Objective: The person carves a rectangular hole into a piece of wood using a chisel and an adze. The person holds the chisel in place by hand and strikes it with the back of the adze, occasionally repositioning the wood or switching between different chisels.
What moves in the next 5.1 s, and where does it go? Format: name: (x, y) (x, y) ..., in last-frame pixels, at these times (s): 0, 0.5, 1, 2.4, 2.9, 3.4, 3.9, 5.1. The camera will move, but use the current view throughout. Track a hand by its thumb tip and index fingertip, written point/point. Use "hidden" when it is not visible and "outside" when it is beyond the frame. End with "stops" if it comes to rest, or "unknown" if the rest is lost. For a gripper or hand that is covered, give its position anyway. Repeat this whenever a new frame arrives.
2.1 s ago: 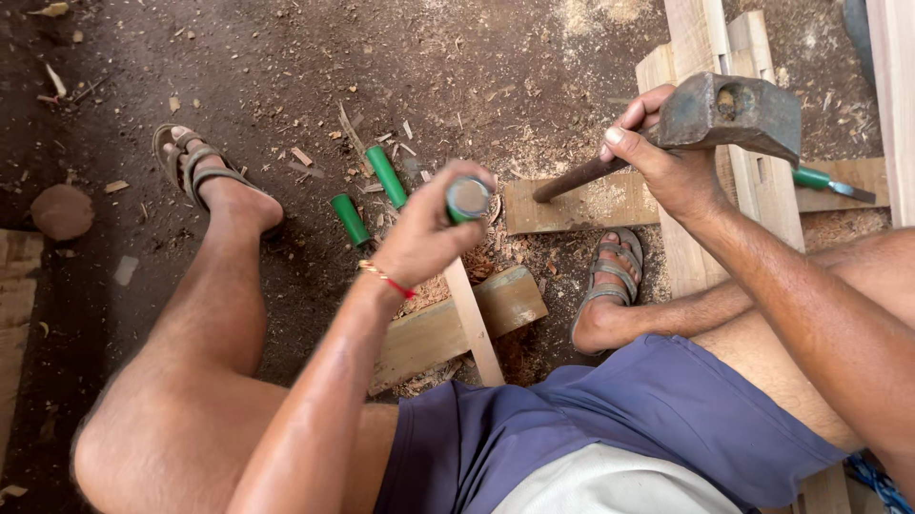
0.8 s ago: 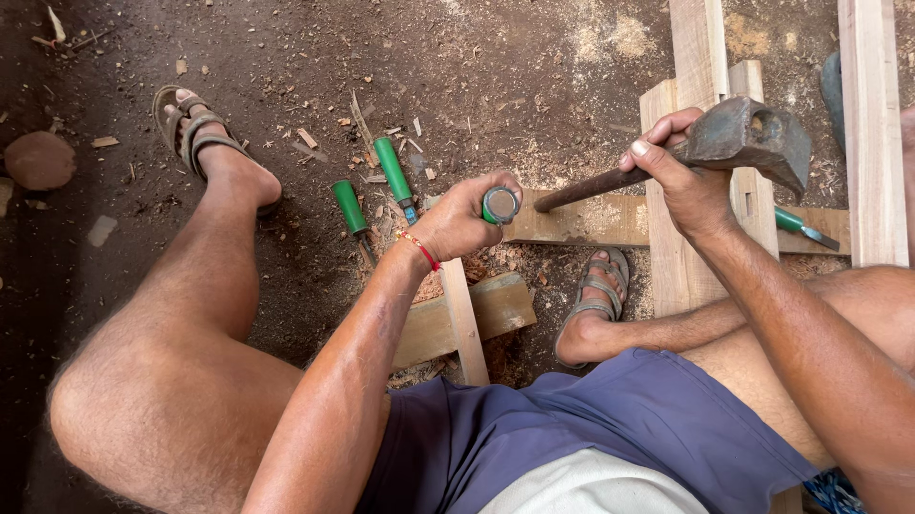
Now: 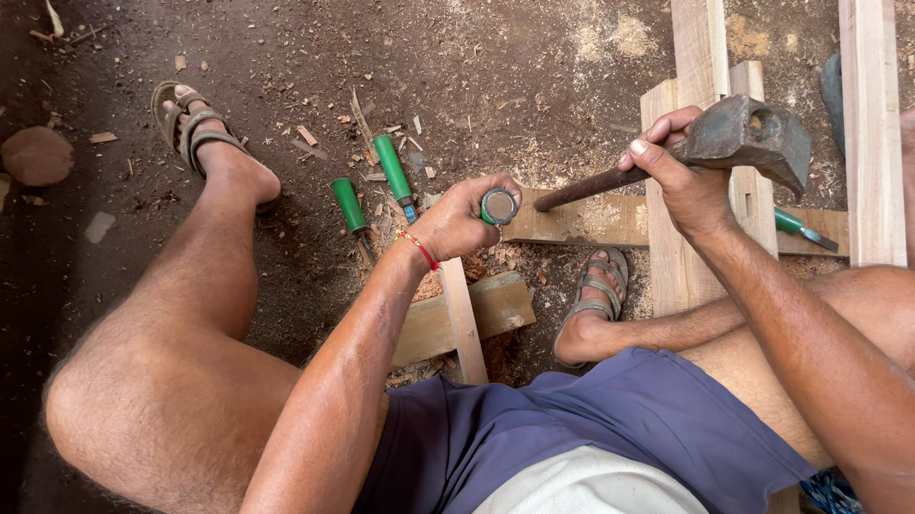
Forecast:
iron adze with dark wooden handle: (718, 140) (717, 138) (710, 138) (705, 141) (697, 145) (654, 172) (560, 200) (517, 216)
green-handled chisel with metal cap: (496, 207) (497, 211) (496, 210) (496, 213) (496, 217) (488, 215) (478, 217) hidden
left hand: (497, 237)/(515, 210) (493, 242)/(515, 214) (496, 239)/(515, 208) (494, 244)/(514, 213) (492, 247)/(511, 219) (485, 246)/(508, 216) (483, 248)/(508, 207) (485, 251)/(499, 225)
right hand: (639, 144)/(656, 132) (638, 143)/(655, 131) (632, 146)/(649, 132) (624, 149)/(638, 138) (614, 153)/(629, 142) (571, 187)/(582, 183) (543, 218)/(533, 200) (528, 229)/(510, 213)

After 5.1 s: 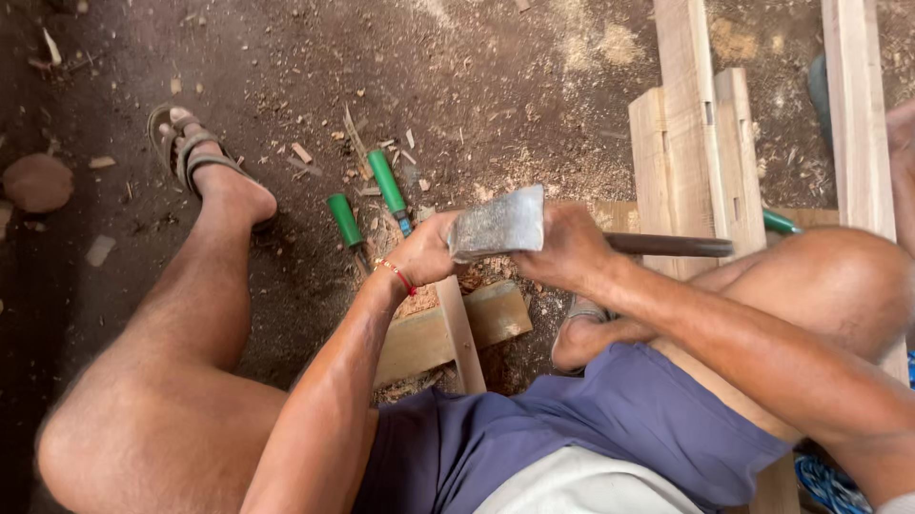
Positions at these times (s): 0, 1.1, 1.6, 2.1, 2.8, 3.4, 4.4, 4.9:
iron adze with dark wooden handle: (508, 227) (645, 143) (637, 150) (614, 166) (555, 216) (502, 248) (622, 197) (660, 143)
green-handled chisel with metal cap: hidden (497, 229) (497, 227) (493, 229) (466, 232) hidden (459, 189) (484, 207)
left hand: (478, 261)/(492, 235) (492, 259)/(512, 235) (492, 258)/(511, 234) (489, 259)/(508, 237) (473, 264)/(486, 246) (484, 272)/(488, 245) (503, 212)/(487, 180) (520, 227)/(500, 213)
right hand: (519, 240)/(501, 225) (569, 187)/(583, 201) (564, 194)/(581, 192) (547, 216)/(562, 195) (527, 236)/(521, 220) (493, 241)/(488, 224) (527, 201)/(567, 154) (570, 184)/(582, 166)

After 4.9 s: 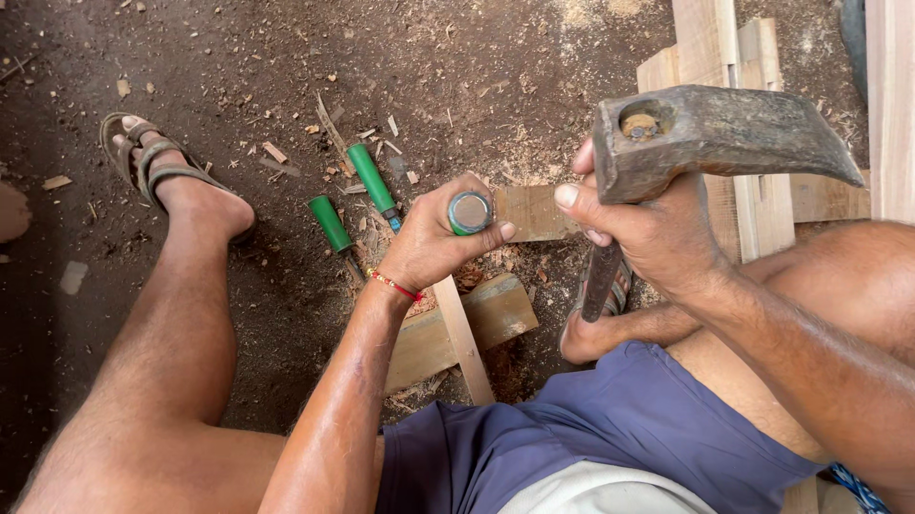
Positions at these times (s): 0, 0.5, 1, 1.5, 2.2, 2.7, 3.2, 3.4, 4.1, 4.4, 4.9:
iron adze with dark wooden handle: (672, 143) (643, 151) (612, 169) (572, 218) (580, 208) (578, 198) (524, 234) (546, 250) (545, 266) (528, 267) (573, 211)
green-handled chisel with metal cap: (469, 213) (476, 229) (475, 230) (467, 239) (465, 233) (461, 234) (451, 243) (447, 248) (444, 228) (442, 219) (439, 203)
left hand: (511, 234)/(488, 218) (493, 259)/(492, 233) (491, 259)/(491, 233) (482, 268)/(490, 237) (486, 261)/(494, 224) (483, 261)/(488, 228) (485, 270)/(489, 244) (487, 274)/(486, 234) (481, 278)/(480, 244) (469, 262)/(471, 227) (490, 245)/(481, 210)
right hand: (565, 195)/(578, 172) (549, 210)/(557, 186) (530, 231)/(540, 213) (498, 249)/(502, 210) (497, 238)/(512, 195) (497, 234)/(513, 193) (486, 245)/(495, 234) (538, 296)/(522, 258) (487, 282)/(480, 257) (464, 273)/(462, 266) (540, 281)/(517, 192)

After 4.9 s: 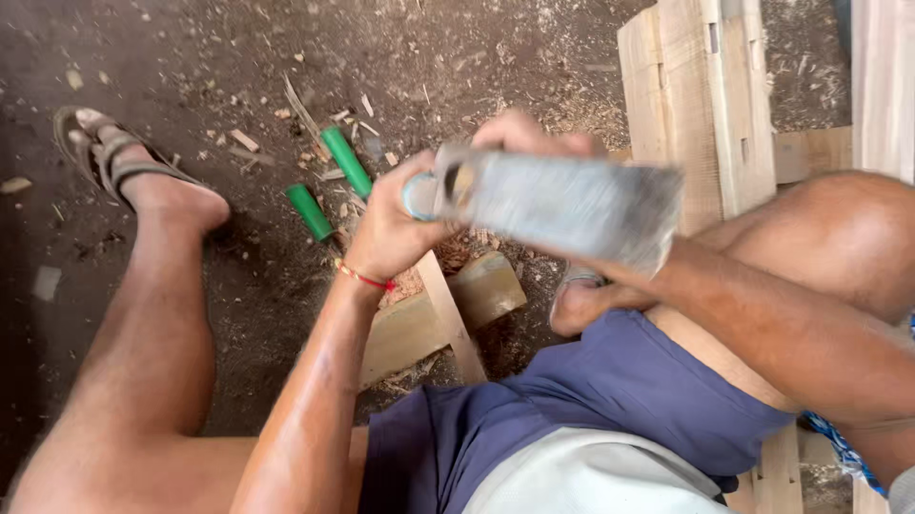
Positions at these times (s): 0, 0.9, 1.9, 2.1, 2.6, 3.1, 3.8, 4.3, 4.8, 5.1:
iron adze with dark wooden handle: (550, 200) (543, 190) (526, 198) (529, 170) (516, 231) (454, 238) (595, 102) (557, 141) (496, 215) (465, 233)
green-handled chisel with metal cap: (420, 197) (451, 239) (432, 236) (441, 239) (424, 236) (433, 226) (448, 209) (449, 216) (441, 207) (436, 200)
left hand: (475, 235)/(464, 201) (464, 264)/(473, 234) (457, 262)/(460, 230) (459, 264)/(463, 231) (462, 254)/(464, 218) (452, 252)/(452, 223) (488, 230)/(468, 210) (462, 244)/(469, 220) (468, 241)/(468, 214) (455, 251)/(450, 222)
right hand: (522, 273)/(492, 184) (468, 229)/(471, 207) (478, 234)/(468, 207) (470, 216)/(460, 195) (471, 238)/(450, 219) (432, 247)/(463, 215) (509, 166)/(517, 141) (486, 200)/(491, 166) (466, 230)/(462, 211) (455, 235)/(436, 224)

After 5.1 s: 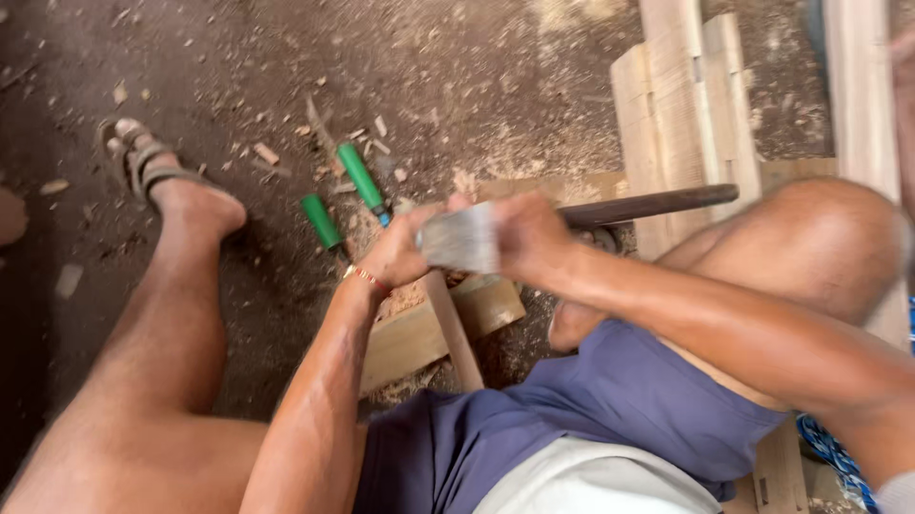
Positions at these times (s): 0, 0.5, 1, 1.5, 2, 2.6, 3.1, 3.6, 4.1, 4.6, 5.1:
iron adze with dark wooden handle: (472, 236) (594, 150) (599, 114) (547, 137) (488, 218) (447, 239) (550, 121) (555, 140) (487, 231) (468, 246) (515, 239)
green-handled chisel with metal cap: (446, 201) (437, 186) (445, 213) (431, 222) hidden hidden (447, 202) (452, 221) (429, 220) (430, 227) (431, 234)
left hand: (461, 255)/(457, 229) (479, 205)/(459, 186) (472, 234)/(466, 213) (453, 242)/(453, 224) (475, 233)/(472, 213) (454, 234)/(464, 208) (473, 221)/(470, 199) (464, 237)/(467, 217) (473, 244)/(461, 214) (464, 263)/(461, 231) (463, 247)/(457, 224)
right hand: (462, 237)/(445, 226) (492, 175)/(506, 135) (513, 173)/(523, 137) (492, 195)/(496, 166) (466, 200)/(470, 194) (466, 204)/(476, 213) (489, 174)/(491, 140) (496, 199)/(500, 159) (467, 228)/(473, 210) (453, 238)/(463, 224) (462, 236)/(475, 219)

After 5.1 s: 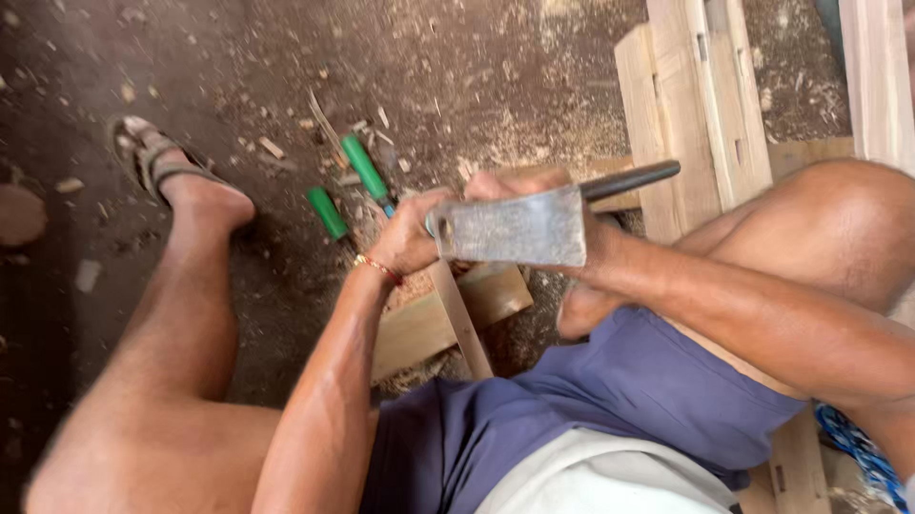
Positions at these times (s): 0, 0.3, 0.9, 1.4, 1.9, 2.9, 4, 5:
iron adze with dark wooden handle: (515, 227) (499, 219) (619, 140) (634, 97) (561, 151) (617, 129) (576, 154) (657, 93)
green-handled chisel with metal cap: (430, 223) (415, 208) (372, 170) (398, 197) (429, 215) (375, 179) (432, 210) (369, 210)
left hand: (464, 235)/(457, 212) (463, 232)/(456, 207) (431, 169)/(404, 160) (441, 212)/(423, 196) (453, 235)/(454, 206) (430, 175)/(402, 169) (462, 223)/(451, 205) (415, 208)/(380, 187)
right hand: (461, 225)/(473, 207) (453, 225)/(470, 207) (522, 151)/(545, 142) (530, 117)/(552, 113) (503, 199)/(504, 160) (512, 144)/(535, 136) (485, 187)/(506, 158) (563, 110)/(583, 105)

